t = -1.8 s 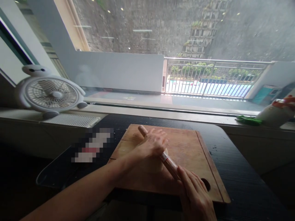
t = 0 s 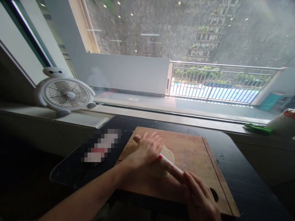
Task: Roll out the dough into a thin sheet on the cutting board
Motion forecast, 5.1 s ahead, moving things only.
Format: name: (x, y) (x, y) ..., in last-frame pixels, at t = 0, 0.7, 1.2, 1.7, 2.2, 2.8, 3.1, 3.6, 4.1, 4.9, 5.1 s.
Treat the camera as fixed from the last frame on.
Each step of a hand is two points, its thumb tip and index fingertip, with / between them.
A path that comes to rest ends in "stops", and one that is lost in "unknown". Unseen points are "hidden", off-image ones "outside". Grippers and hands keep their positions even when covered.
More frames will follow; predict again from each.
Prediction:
wooden rolling pin: (163, 161) (164, 158) (152, 157) (149, 160) (144, 154) (147, 161) (142, 156) (150, 165) (143, 155) (142, 154) (145, 157)
left hand: (162, 144)/(162, 140) (168, 137)/(165, 138) (139, 156)/(141, 149) (137, 166)/(142, 156) (130, 167)/(132, 158) (132, 180)/(134, 166) (126, 178)/(126, 166) (133, 185)/(136, 170) (125, 180)/(126, 165) (122, 176)/(124, 164) (124, 180)/(126, 166)
right hand: (189, 189)/(186, 175) (188, 190)/(185, 175) (166, 148)/(167, 150) (162, 146)/(162, 145) (148, 133)/(151, 135) (155, 140)/(158, 131) (146, 131)/(148, 125) (164, 145)/(164, 137) (147, 134)/(150, 131) (147, 133)/(150, 133) (152, 136)/(154, 135)

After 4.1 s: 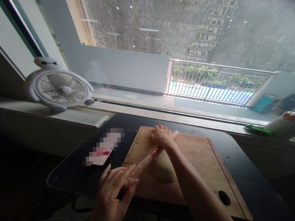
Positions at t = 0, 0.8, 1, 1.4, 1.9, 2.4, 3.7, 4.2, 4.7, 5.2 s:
wooden rolling pin: (151, 157) (150, 154) (154, 158) (160, 164) (154, 157) (155, 157) (155, 157) (155, 157) (158, 163) (152, 155)
left hand: (135, 183)/(136, 168) (132, 180)/(133, 166) (134, 184)/(137, 168) (141, 183)/(142, 170) (135, 183)/(135, 170) (136, 181)/(136, 170) (136, 179)/(135, 166) (135, 178)/(135, 167) (138, 182)/(137, 169) (133, 177)/(135, 169)
right hand: (153, 134)/(155, 130) (153, 133)/(156, 133) (159, 136)/(160, 134) (173, 148)/(173, 142) (158, 135)/(159, 134) (162, 137)/(162, 132) (163, 138)/(162, 140) (162, 138)/(162, 140) (171, 149)/(170, 141) (151, 136)/(154, 131)

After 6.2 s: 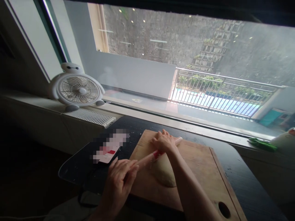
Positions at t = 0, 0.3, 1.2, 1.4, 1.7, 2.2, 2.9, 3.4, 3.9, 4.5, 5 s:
wooden rolling pin: (154, 156) (163, 167) (170, 161) (170, 166) (170, 152) (171, 165) (171, 152) (172, 173) (171, 156) (171, 171) (172, 164)
left hand: (137, 172)/(139, 164) (143, 183)/(147, 170) (158, 159)/(160, 153) (157, 164)/(160, 155) (163, 140)/(161, 141) (158, 159)/(159, 154) (165, 138)/(162, 140) (159, 167)/(159, 156) (166, 143)/(162, 145) (160, 159)/(160, 157) (164, 150)/(161, 152)
right hand: (154, 138)/(159, 134) (176, 158)/(175, 151) (177, 166)/(177, 155) (179, 172)/(177, 160) (178, 145)/(176, 148) (179, 171)/(179, 159) (181, 145)/(180, 148) (183, 181)/(183, 168) (182, 151)/(181, 156) (184, 171)/(180, 172) (183, 161)/(182, 161)

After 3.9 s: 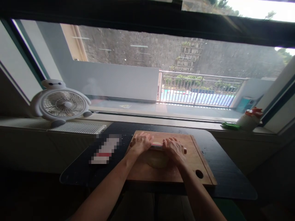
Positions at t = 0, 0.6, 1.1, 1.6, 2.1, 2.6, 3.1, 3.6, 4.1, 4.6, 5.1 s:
wooden rolling pin: (159, 147) (158, 157) (159, 152) (159, 153) (159, 150) (160, 151) (161, 150) stops
left hand: (153, 137)/(150, 141) (149, 150)/(149, 149) (152, 143)/(150, 145) (151, 145)/(149, 146) (151, 144)/(150, 144) (155, 139)/(153, 142) (157, 136)/(156, 138) unknown
right hand: (166, 141)/(166, 145) (167, 154)/(166, 156) (166, 147)/(167, 149) (165, 150)/(166, 146) (165, 147)/(166, 146) (167, 155)/(168, 148) (168, 156)/(168, 149) (172, 158)/(171, 152) (172, 160)/(171, 150) (171, 160)/(171, 149) (170, 162)/(170, 149)

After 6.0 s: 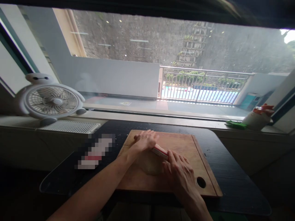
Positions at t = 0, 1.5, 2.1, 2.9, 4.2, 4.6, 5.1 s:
wooden rolling pin: (159, 152) (140, 158) (145, 161) (139, 158) (152, 165) (138, 158) (153, 166)
left hand: (159, 136)/(157, 138) (130, 172)/(132, 160) (134, 180)/(137, 166) (129, 180)/(129, 165) (141, 187)/(140, 172) (122, 181)/(126, 168) (141, 188)/(142, 172)
right hand: (168, 162)/(167, 153) (142, 138)/(145, 139) (152, 144)/(154, 140) (140, 138)/(142, 137) (161, 151)/(163, 144) (132, 140)/(136, 136) (163, 157)/(165, 147)

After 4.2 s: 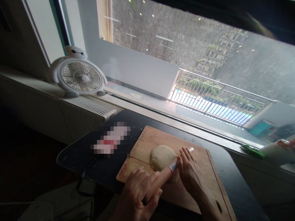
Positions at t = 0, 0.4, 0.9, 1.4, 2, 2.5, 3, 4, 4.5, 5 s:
wooden rolling pin: (169, 171) (154, 158) (171, 172) (158, 152) (162, 153) (164, 159) (157, 146) (152, 158) (162, 169) (155, 166)
left hand: (157, 192)/(159, 175) (139, 179)/(145, 166) (157, 193)/(163, 177) (146, 157)/(148, 154) (150, 151)/(152, 148) (151, 158)/(155, 153) (146, 147)/(148, 143) (140, 180)/(145, 168) (156, 198)/(158, 176) (149, 194)/(151, 172)
right hand: (179, 159)/(179, 150) (149, 137)/(151, 134) (181, 166)/(182, 154) (157, 132)/(161, 128) (169, 140)/(170, 137) (173, 155)/(172, 148) (162, 130)/(165, 128) (141, 135)/(145, 129) (163, 151)/(163, 142) (146, 143)/(148, 141)

